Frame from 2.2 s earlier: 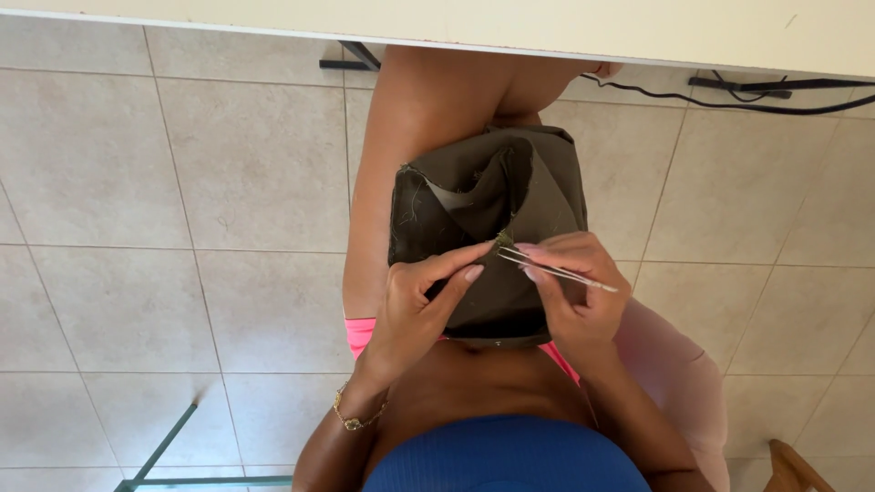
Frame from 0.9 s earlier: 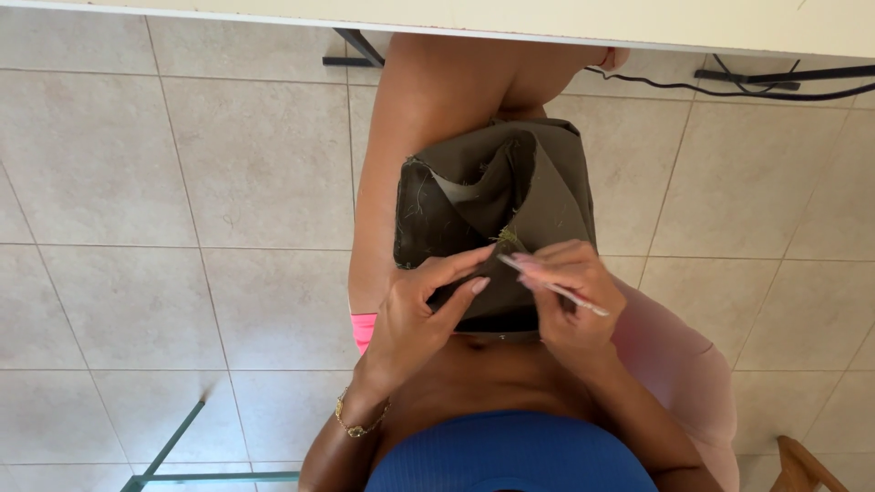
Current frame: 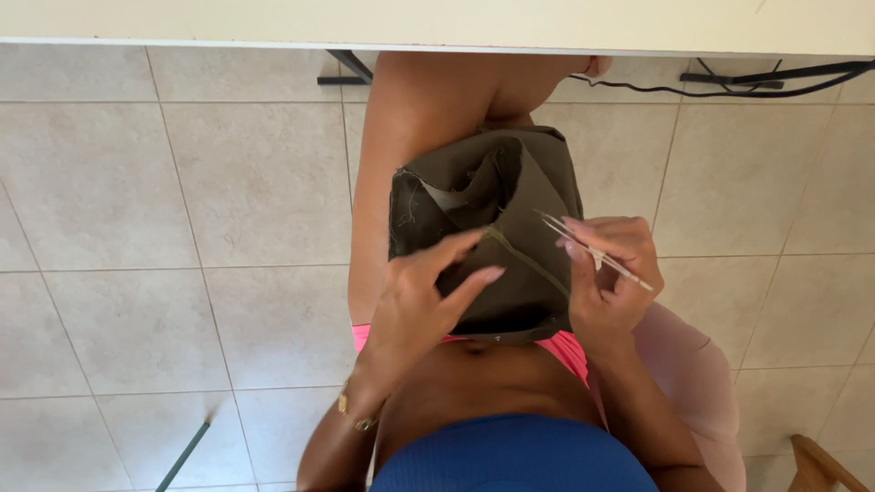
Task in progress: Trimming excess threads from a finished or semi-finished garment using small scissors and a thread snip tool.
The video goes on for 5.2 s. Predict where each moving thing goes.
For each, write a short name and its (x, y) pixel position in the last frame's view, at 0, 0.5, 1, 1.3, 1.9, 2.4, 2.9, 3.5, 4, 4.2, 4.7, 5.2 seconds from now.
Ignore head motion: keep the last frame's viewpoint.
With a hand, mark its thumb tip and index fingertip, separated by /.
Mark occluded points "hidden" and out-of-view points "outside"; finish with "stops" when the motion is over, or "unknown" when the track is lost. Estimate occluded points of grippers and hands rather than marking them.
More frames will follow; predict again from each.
olive green garment: (484, 228) (509, 230) (519, 237) (518, 236) (513, 238) (749, 252) (795, 391) (699, 390) (474, 285) (472, 274) (497, 251) (495, 249)
metal tweezer-style thread snips with pink grip: (593, 251) (650, 221) (629, 196) (623, 212) (569, 199) (810, 326) outside outside (598, 257) (616, 240) (626, 278) (607, 277)
left hand: (499, 268)/(487, 232) (466, 221)/(462, 232) (487, 236)/(466, 201) (487, 194)/(480, 197) (491, 299)/(443, 304) (721, 443)/(695, 439) outside/(843, 463) (654, 478)/(623, 480) (438, 310)/(427, 277) (491, 299)/(489, 280) (534, 282)/(523, 292) (530, 278)/(521, 288)
right hand: (568, 236)/(573, 232) (631, 208)/(631, 204) (611, 182)/(577, 181) (612, 197)/(573, 198) (568, 190)/(515, 194) (824, 330)/(769, 316) outside outside (547, 254)/(555, 266) (584, 209)/(565, 227) (617, 277)/(584, 258) (582, 275)/(586, 267)

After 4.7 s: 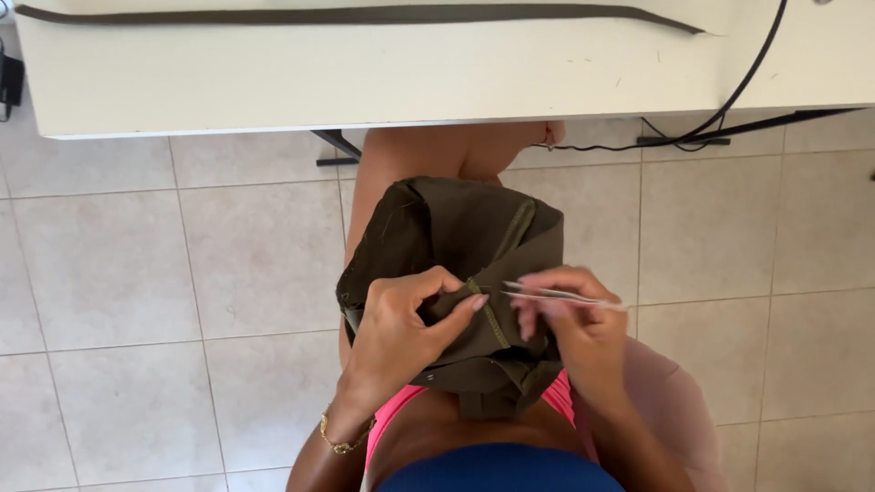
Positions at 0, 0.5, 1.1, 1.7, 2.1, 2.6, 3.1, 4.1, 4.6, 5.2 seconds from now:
olive green garment: (462, 287) (461, 286) (460, 292) (447, 287) (439, 292) (439, 292) (439, 295) (497, 269) stops
metal tweezer-style thread snips with pink grip: (563, 297) (547, 297) (801, 266) (584, 291) (601, 269) (644, 245) (417, 235) (583, 293) (587, 298) (550, 325)
left hand: (480, 302)/(472, 311) (477, 298)/(470, 307) (469, 304)/(458, 303) (515, 278)/(521, 272) outside (194, 69)/(219, 72) (391, 306)/(402, 279) (489, 293)/(498, 263) (487, 296)/(494, 268) (489, 296)/(495, 273)
right hand: (554, 296)/(530, 284) (526, 296)/(530, 290) (798, 241)/(785, 260) (565, 287)/(566, 288) (580, 268)/(577, 264) (644, 238)/(630, 232) (393, 263)/(407, 250) (543, 283)/(553, 274) (543, 275)/(563, 279) (512, 295)/(529, 303)

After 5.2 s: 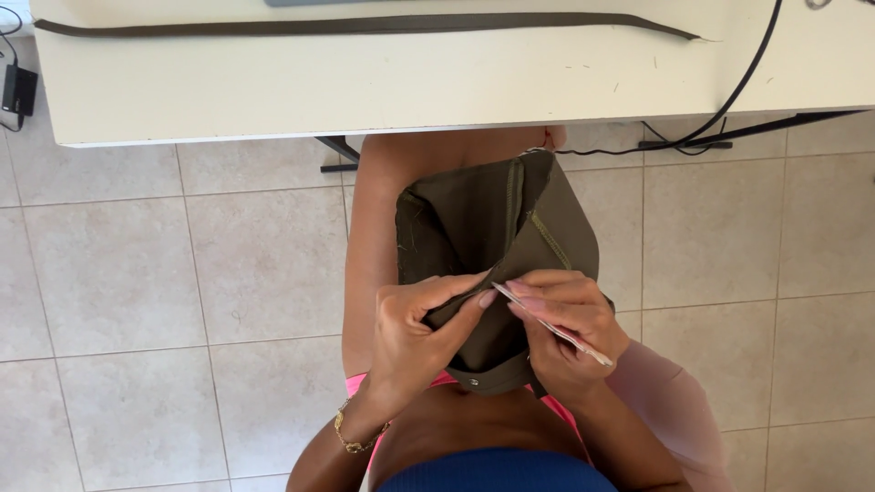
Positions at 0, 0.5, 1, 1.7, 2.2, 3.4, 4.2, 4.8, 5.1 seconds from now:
metal tweezer-style thread snips with pink grip: (551, 324) (549, 334) (551, 324) (575, 315) (568, 314) (539, 329) (539, 332) (559, 326) (545, 251)
left hand: (489, 295)/(496, 272) (489, 294)/(491, 270) (489, 293)/(493, 270) (488, 292)/(492, 271) (479, 289)/(491, 261) (479, 280)/(491, 273) (475, 280)/(487, 280) (471, 288)/(479, 271) (463, 293)/(474, 276)
right hand: (513, 294)/(529, 302) (509, 305)/(534, 311) (514, 299)/(531, 299) (530, 288)/(551, 292) (528, 281)/(535, 287) (507, 298)/(517, 313) (509, 298)/(513, 310) (540, 293)/(539, 303) (735, 197)/(731, 201)

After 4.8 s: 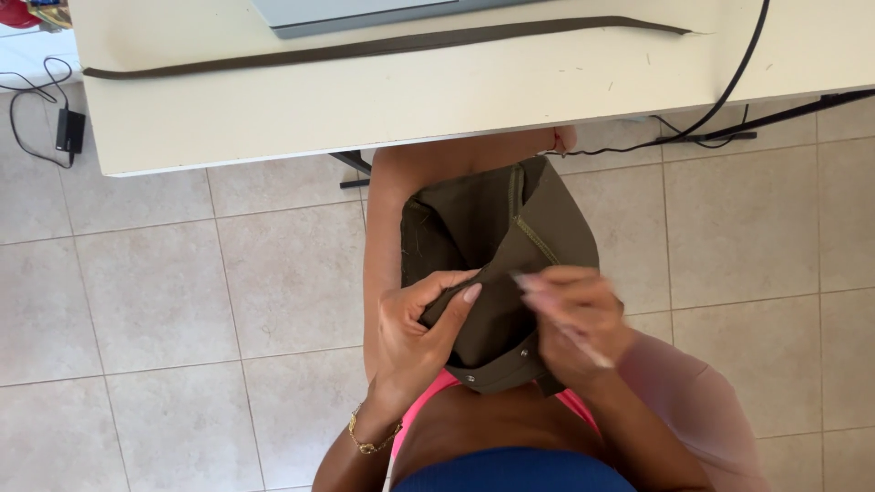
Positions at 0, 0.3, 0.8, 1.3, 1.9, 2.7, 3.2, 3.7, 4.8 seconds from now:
olive green garment: (500, 273) (503, 278) (493, 292) (464, 287) (455, 269) (461, 272) (449, 269) (450, 269) (459, 278)
metal tweezer-style thread snips with pink grip: (563, 323) (545, 250) (516, 132) (557, 198) (543, 313) (658, 220) (498, 323) (488, 327) (557, 236)
left hand: (474, 289)/(482, 273) (467, 294)/(478, 278) (432, 316)/(442, 309) (483, 317)/(473, 291) (476, 289)/(485, 268) (486, 302)/(478, 259) (435, 306)/(425, 270) (439, 304)/(428, 268) (486, 319)/(510, 312)
right hand: (543, 291)/(543, 302) (738, 188)/(735, 192) (510, 146)/(497, 160) (547, 206)/(519, 206) (499, 295)/(514, 293) (621, 203)/(619, 203) (465, 309)/(474, 307) (456, 310)/(464, 310) (521, 231)/(507, 230)

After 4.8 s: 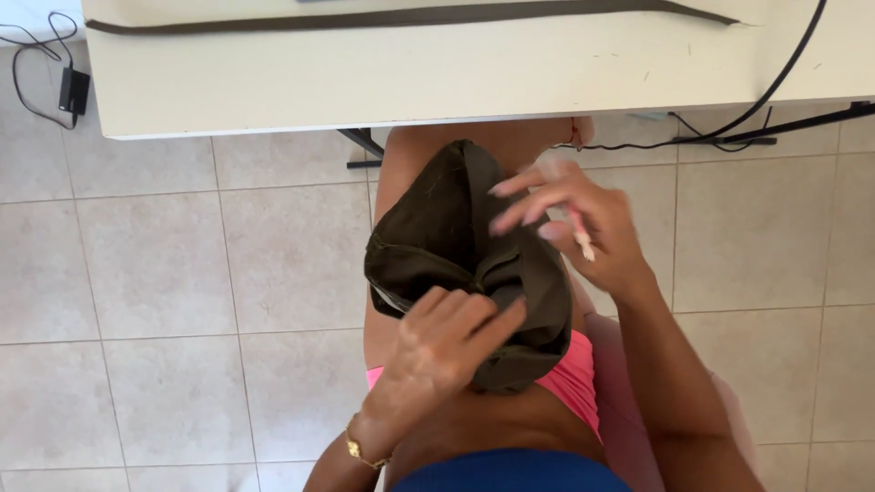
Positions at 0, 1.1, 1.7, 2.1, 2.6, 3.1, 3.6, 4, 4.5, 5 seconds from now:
olive green garment: (472, 267) (458, 287) (468, 311) (457, 339) (470, 336) (466, 314) (464, 304) (475, 295) (473, 292) (466, 296)
metal tweezer-style thread snips with pink grip: (580, 230) (477, 285) (457, 206) (481, 300) (498, 299) (488, 302) (529, 256) (496, 270) (490, 280) (498, 275)
left hand: (498, 312)/(522, 306) (342, 276)/(346, 257) (383, 283)/(397, 262) (388, 329)/(402, 294) (407, 332)/(423, 299) (397, 322)/(417, 285) (392, 319)/(413, 295) (423, 274)/(401, 218) (430, 243)/(440, 230) (424, 250)/(430, 238)
right hand: (543, 221)/(526, 219) (445, 288)/(439, 281) (440, 219)/(442, 216) (478, 306)/(453, 288) (496, 297)/(484, 291) (480, 296)/(477, 288) (518, 252)/(515, 256) (493, 273)/(488, 260) (465, 272)/(468, 265) (465, 261)/(469, 264)

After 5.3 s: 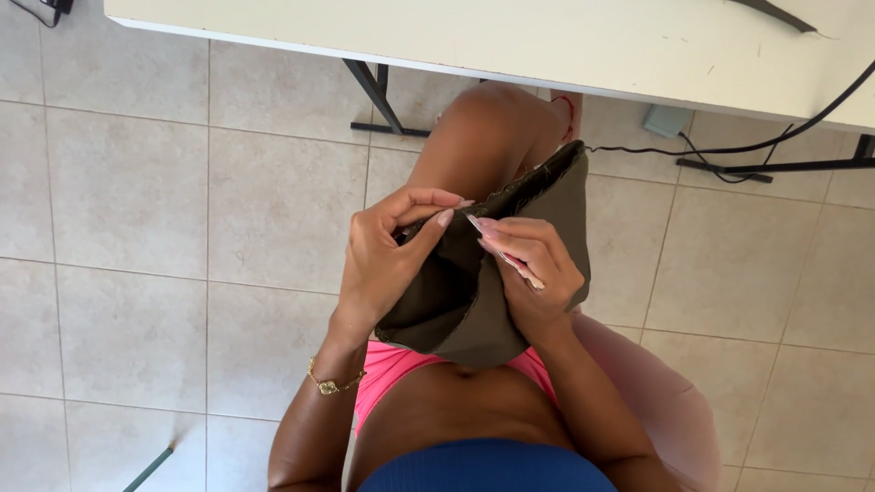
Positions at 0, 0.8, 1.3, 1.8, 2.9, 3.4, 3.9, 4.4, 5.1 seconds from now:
metal tweezer-style thread snips with pink grip: (506, 253) (557, 224) (523, 222) (536, 218) (526, 214) (517, 224) (521, 228) (516, 236) (525, 230)
left hand: (449, 212)/(462, 200) (428, 207)/(451, 188) (477, 201)/(482, 184) (476, 197)/(486, 177) (466, 201)/(491, 171) (469, 204)/(485, 181) (469, 207)/(476, 190) (473, 216)/(471, 194) (471, 224)/(472, 200)
right hand: (484, 231)/(486, 234) (540, 206)/(541, 208) (507, 211)/(512, 208) (524, 202)/(523, 202) (508, 198)/(514, 197) (495, 212)/(503, 213) (501, 213)/(504, 213) stops

